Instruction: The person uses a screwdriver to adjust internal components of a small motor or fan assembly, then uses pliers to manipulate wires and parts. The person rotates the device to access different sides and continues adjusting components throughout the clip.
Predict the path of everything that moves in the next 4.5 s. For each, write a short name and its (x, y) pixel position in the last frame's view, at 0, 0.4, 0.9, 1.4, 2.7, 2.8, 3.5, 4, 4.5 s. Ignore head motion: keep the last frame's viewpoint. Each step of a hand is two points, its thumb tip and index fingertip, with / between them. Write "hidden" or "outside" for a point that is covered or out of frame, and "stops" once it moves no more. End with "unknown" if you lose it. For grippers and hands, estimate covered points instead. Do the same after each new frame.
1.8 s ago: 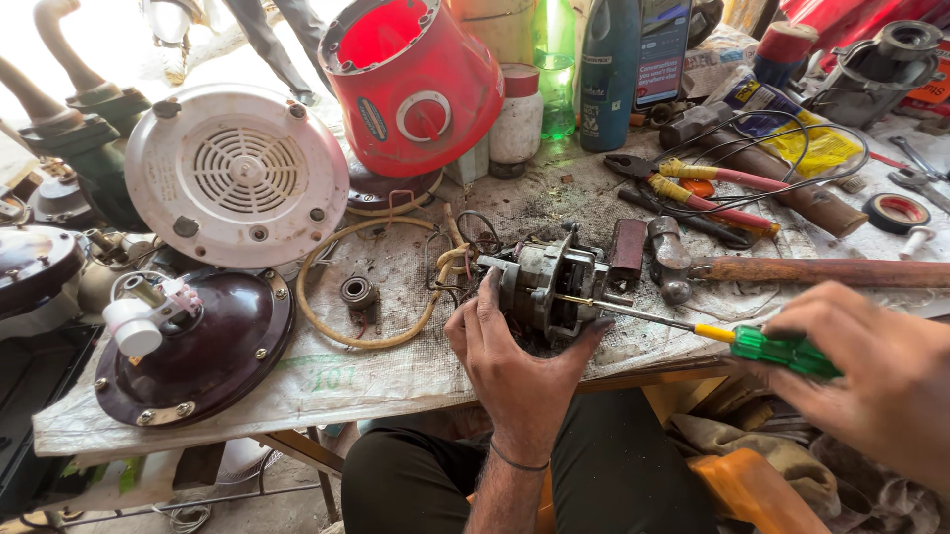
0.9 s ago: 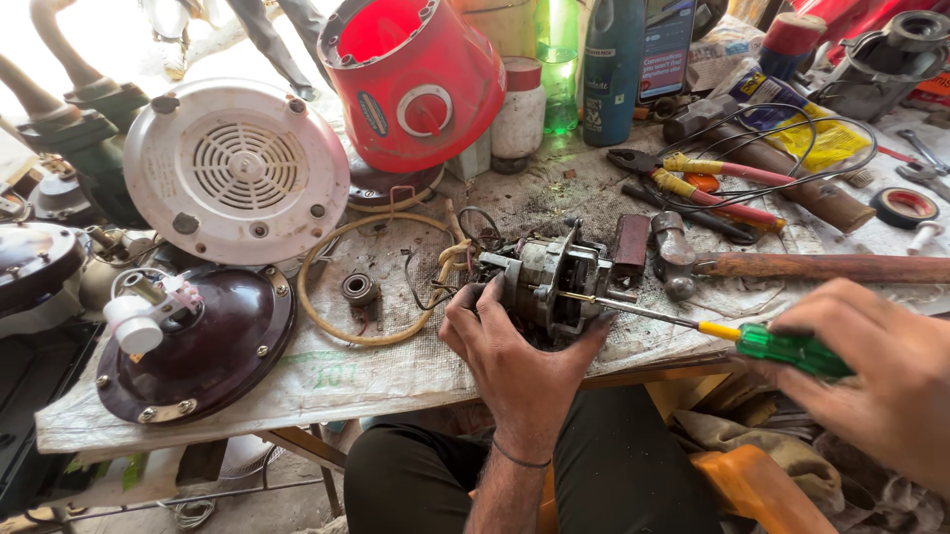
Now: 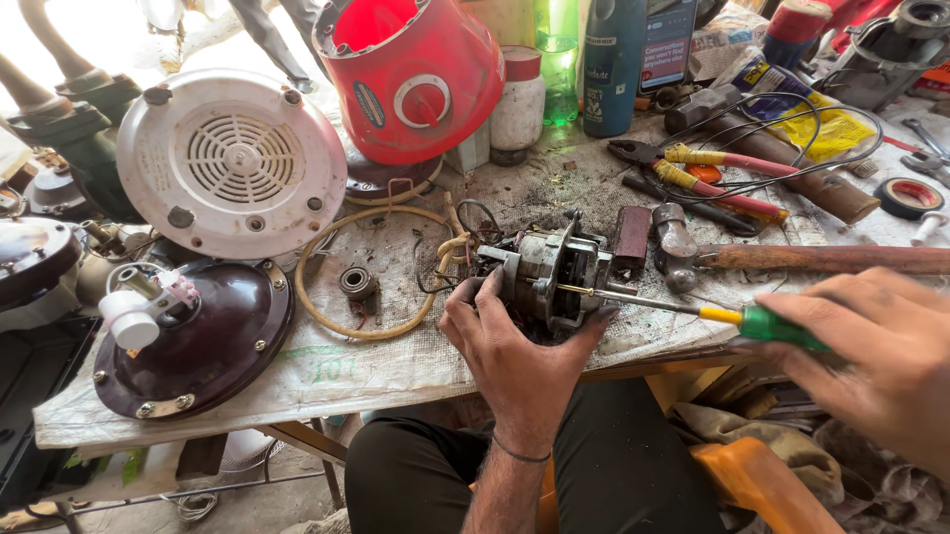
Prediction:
right hand: (756, 351)/(765, 297) (747, 358)/(764, 305) (749, 340)/(763, 300) (744, 355)/(757, 294) (744, 357)/(754, 292) (747, 359)/(759, 305) (772, 344)/(762, 320) (751, 352)/(763, 301) (741, 352)/(756, 310)

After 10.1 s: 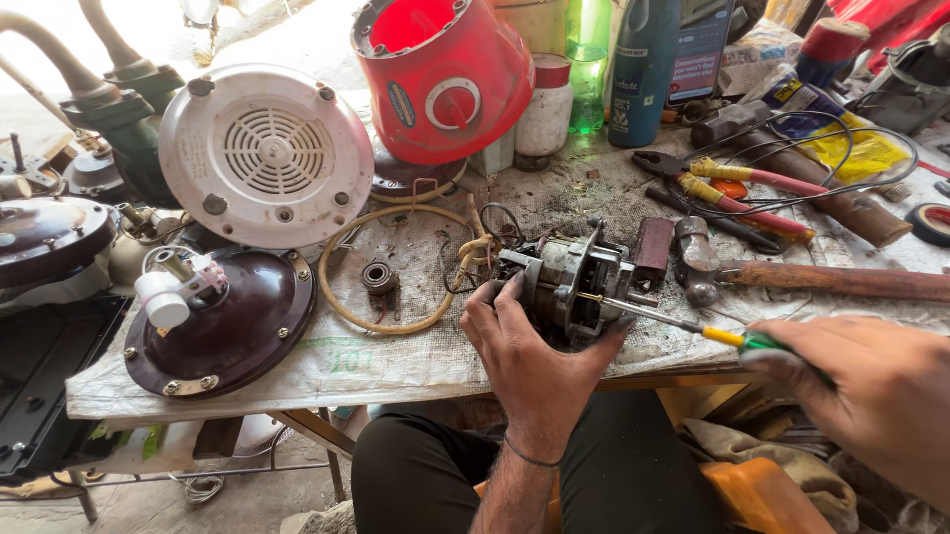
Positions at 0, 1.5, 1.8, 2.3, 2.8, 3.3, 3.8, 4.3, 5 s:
green and yellow handled screwdriver: (727, 338) (730, 331) (727, 337) (727, 327) (725, 332) (721, 337) (720, 339) (715, 343) (671, 393)
small metal electric motor: (573, 286) (573, 284) (573, 285) (574, 286) (574, 286) (572, 288) (572, 288) (569, 288) (536, 306)
left hand: (628, 321)/(517, 282) (624, 323)/(516, 284) (624, 325)/(516, 284) (625, 323)/(515, 285) (623, 324)/(515, 286) (623, 324)/(515, 285) (624, 325)/(514, 285) (622, 328)/(512, 288) (584, 349)/(485, 309)
right hand: (760, 378)/(771, 329) (755, 370)/(778, 329) (752, 370)/(770, 325) (757, 367)/(771, 316) (751, 364)/(760, 318) (751, 368)/(762, 321) (745, 382)/(769, 321) (750, 383)/(769, 327) (719, 428)/(738, 374)

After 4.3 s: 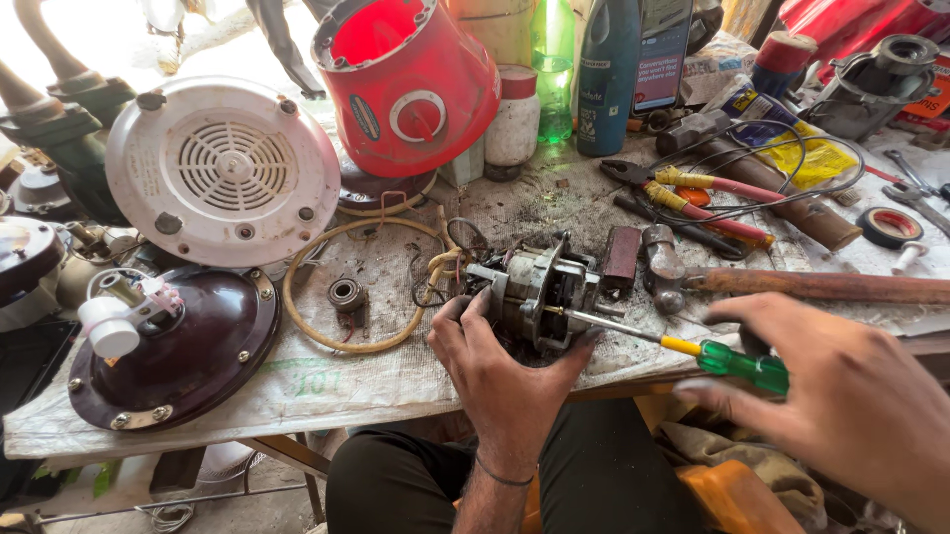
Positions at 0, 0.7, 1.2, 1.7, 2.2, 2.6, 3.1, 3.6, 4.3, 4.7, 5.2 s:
green and yellow handled screwdriver: (686, 347) (646, 398) (640, 412) (662, 382) (680, 368) (678, 359) (667, 362) (654, 362) (650, 364) (651, 356) (649, 344)
small metal electric motor: (542, 298) (510, 316) (492, 340) (524, 308) (531, 302) stops
left hand: (595, 336)/(485, 299) (559, 358)/(459, 322) (445, 376)/(420, 351) (577, 353)/(469, 312) (585, 351)/(478, 308) (584, 348)/(477, 305) (579, 345)/(473, 305) (579, 344)/(472, 305) (576, 342)/(468, 304) (579, 342)/(471, 306) (580, 334)/(473, 301)
right hand: (720, 386)/(736, 330) (692, 432)/(708, 377) (716, 431)/(678, 381) (699, 419)/(682, 316) (704, 391)/(700, 290) (700, 389)/(701, 277) (697, 393)/(704, 338) (695, 386)/(694, 354) (681, 410)/(693, 366) (696, 397)/(701, 350) (675, 364)/(683, 342)

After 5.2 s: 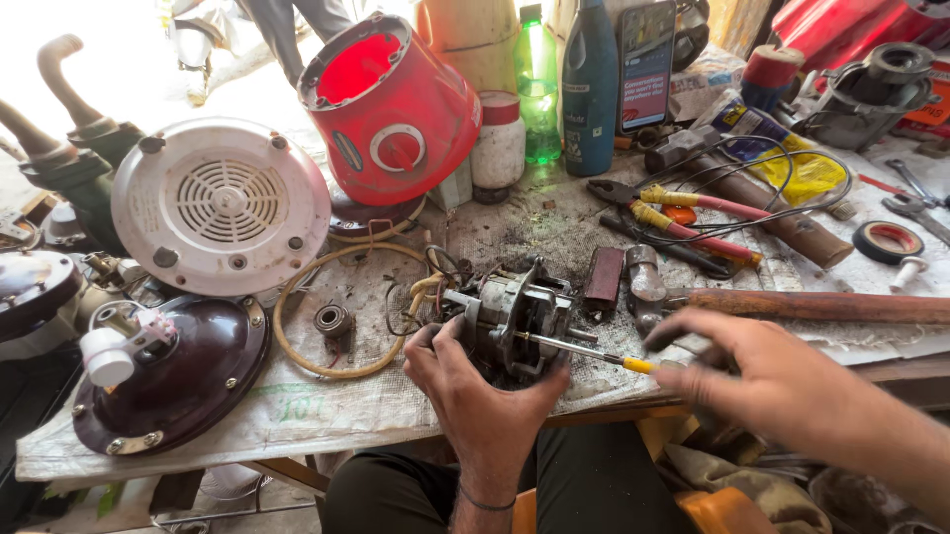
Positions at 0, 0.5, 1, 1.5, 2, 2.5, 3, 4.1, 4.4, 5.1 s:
right hand: (666, 386)/(676, 362) (667, 390)/(661, 355) (666, 364)/(663, 359) (669, 364)/(674, 362) (665, 370)/(674, 361) (669, 370)/(668, 357) (681, 386)/(668, 353) (653, 380)/(654, 333) (700, 390)/(655, 343) (679, 376)/(673, 340)

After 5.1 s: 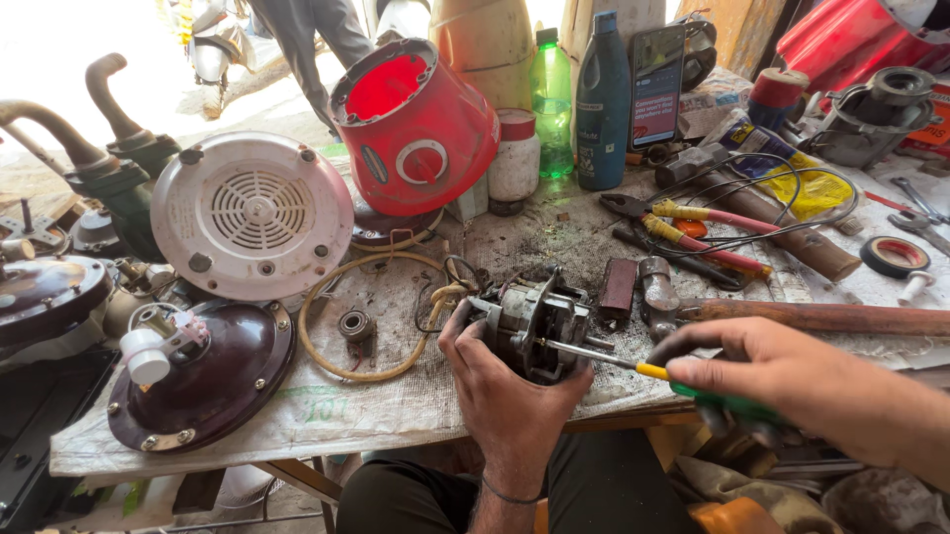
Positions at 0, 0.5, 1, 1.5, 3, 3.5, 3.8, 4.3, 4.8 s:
right hand: (691, 386)/(685, 350) (691, 388)/(691, 374) (682, 377)/(679, 350) (678, 403)/(667, 354) (692, 403)/(668, 357) (690, 394)/(671, 348) (686, 417)/(679, 356) (698, 407)/(687, 346) (687, 412)/(678, 350)

